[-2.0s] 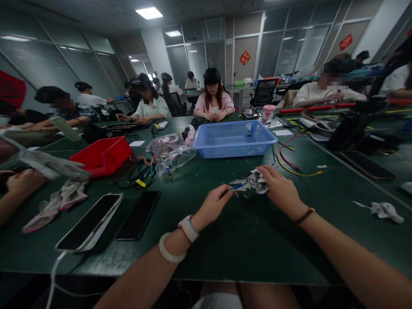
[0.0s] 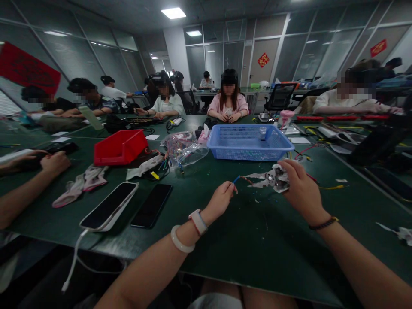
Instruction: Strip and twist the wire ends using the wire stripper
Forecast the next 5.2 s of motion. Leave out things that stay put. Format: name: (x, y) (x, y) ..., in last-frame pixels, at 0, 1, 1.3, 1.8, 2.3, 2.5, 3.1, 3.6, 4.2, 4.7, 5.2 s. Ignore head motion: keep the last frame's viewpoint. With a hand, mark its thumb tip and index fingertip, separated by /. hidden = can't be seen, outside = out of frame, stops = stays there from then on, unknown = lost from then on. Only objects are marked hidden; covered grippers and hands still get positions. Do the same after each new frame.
metal wire stripper: (270, 179) (262, 185) stops
blue wire with bare copper strands: (240, 178) (250, 188) (251, 188) (249, 188) (249, 188) (248, 188) (248, 194) (249, 197) (252, 198) (251, 198) (252, 193)
crumpled white tissue: (280, 181) (272, 187) (271, 189) (269, 191) (270, 191) (270, 191) (269, 193) (273, 190) (273, 192) (272, 191) (271, 189)
left hand: (234, 185)/(236, 193) (243, 192)/(247, 199) (244, 193)/(247, 195) (243, 193)/(248, 195) (243, 194)/(248, 195) (243, 194)/(248, 196) (244, 193)/(248, 195) (245, 194)/(251, 199) (248, 195)/(252, 199) stops
right hand: (285, 182)/(279, 162) (278, 187)/(269, 170) (276, 187)/(267, 170) (274, 187)/(268, 174) (274, 184)/(268, 176) (273, 186)/(267, 177) (272, 188)/(270, 183) (278, 182)/(270, 175) (282, 186)/(269, 175) (281, 187)/(268, 176) (279, 190)/(267, 169)

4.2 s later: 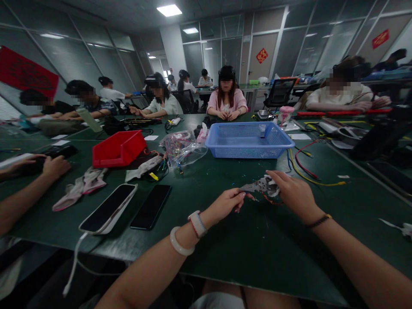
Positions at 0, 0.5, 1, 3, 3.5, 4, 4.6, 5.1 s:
right hand: (282, 184)/(268, 173) (281, 184)/(268, 174) (279, 188)/(267, 167) (279, 188)/(270, 181) (279, 187)/(269, 181) (281, 187)/(269, 180) (285, 186)/(268, 170) (277, 185)/(266, 173)

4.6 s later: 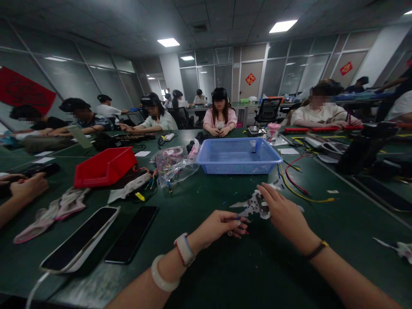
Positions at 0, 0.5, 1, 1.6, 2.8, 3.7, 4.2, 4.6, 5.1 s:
metal wire stripper: (254, 203) (250, 205) (250, 205) (258, 207) (254, 166) (264, 179) (282, 182) (293, 175) (254, 194)
blue wire with bare copper strands: (243, 217) (239, 212) (239, 212) (242, 214) (236, 199) (226, 190) (223, 187) (219, 184) (225, 192)
crumpled white tissue: (264, 209) (259, 209) (259, 209) (266, 211) (249, 173) (270, 183) (283, 190) (290, 181) (260, 200)
left hand: (243, 225)/(248, 222) (244, 226)/(247, 222) (245, 229)/(248, 224) (245, 230)/(249, 226) (237, 214)/(240, 212) (224, 203)/(228, 206) (220, 196)/(223, 202) (218, 195)/(219, 201) (231, 206)/(230, 215)
right hand: (276, 204)/(258, 187) (268, 204)/(257, 191) (266, 202)/(261, 199) (265, 207)/(261, 206) (252, 166)/(251, 164) (275, 187)/(268, 167) (280, 190)/(283, 170) (286, 184)/(287, 173) (269, 205)/(256, 187)

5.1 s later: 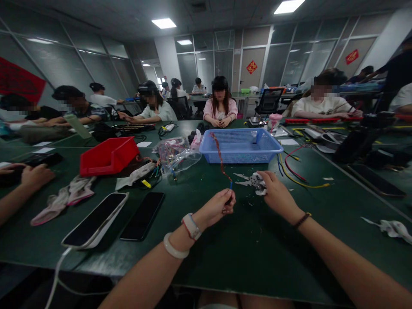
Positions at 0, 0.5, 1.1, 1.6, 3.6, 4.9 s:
metal wire stripper: (255, 181) (253, 185) (253, 187) (252, 189) hidden (250, 195)
blue wire with bare copper strands: (229, 178) (238, 187) (239, 189) (239, 188) (243, 185) (239, 184)
crumpled white tissue: (260, 186) (258, 191) (259, 192) (259, 195) hidden (270, 224)
left hand: (234, 191)/(233, 199) (238, 196)/(237, 206) (238, 196)/(239, 207) (239, 196)/(241, 206) (240, 198)/(241, 209) (234, 189)/(236, 200)
right hand: (268, 190)/(257, 174) (264, 191)/(253, 179) (263, 190)/(254, 185) (263, 193)/(255, 188) unknown

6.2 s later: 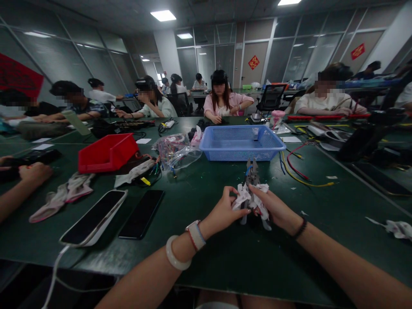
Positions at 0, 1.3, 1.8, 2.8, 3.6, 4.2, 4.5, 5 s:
metal wire stripper: (252, 179) (250, 182) (250, 181) (247, 183) (250, 183) (248, 185) (252, 183) (264, 175)
blue wire with bare copper strands: (248, 174) (245, 176) (244, 177) (242, 177) (248, 173) (243, 177) (246, 175) (260, 170)
crumpled white tissue: (250, 199) (245, 201) (245, 206) (246, 203) (249, 199) (251, 208) (255, 204) (260, 191)
left hand: (250, 211)/(238, 195) (238, 192)/(235, 195) (247, 205)/(236, 194) (241, 207)/(233, 190) (248, 210)/(241, 187) (234, 184)/(232, 186) (243, 192)/(243, 198) (228, 190)/(229, 193)
right hand: (248, 186)/(246, 193) (246, 190)/(244, 195) (246, 191)/(245, 198) (243, 195)/(241, 198) (242, 197)/(240, 195) (243, 205)/(243, 207) (248, 202)/(248, 200) (255, 190)/(255, 187)

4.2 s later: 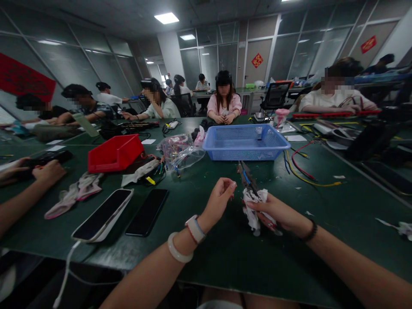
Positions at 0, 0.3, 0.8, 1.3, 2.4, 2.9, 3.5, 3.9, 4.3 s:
metal wire stripper: (251, 185) (255, 182) (267, 175) (266, 174) (265, 173) (267, 177) (263, 185) stops
blue wire with bare copper strands: (246, 177) (249, 174) (263, 169) (262, 167) (261, 168) (261, 170) (253, 176) stops
crumpled white tissue: (254, 208) (258, 203) (263, 190) (264, 189) (263, 190) (269, 188) stops
left hand: (236, 183)/(234, 186) (245, 191)/(245, 198) (230, 190)/(231, 192) (159, 218)/(149, 201) (206, 229)/(213, 224) (260, 216)/(273, 215) (274, 221)/(260, 204) (257, 204)/(253, 202) (252, 201)/(252, 197)
right hand: (246, 204)/(246, 207) (251, 201)/(251, 200) (258, 189)/(258, 186) (258, 189)/(258, 187) (258, 191)/(257, 188) (265, 191)/(261, 184) stops

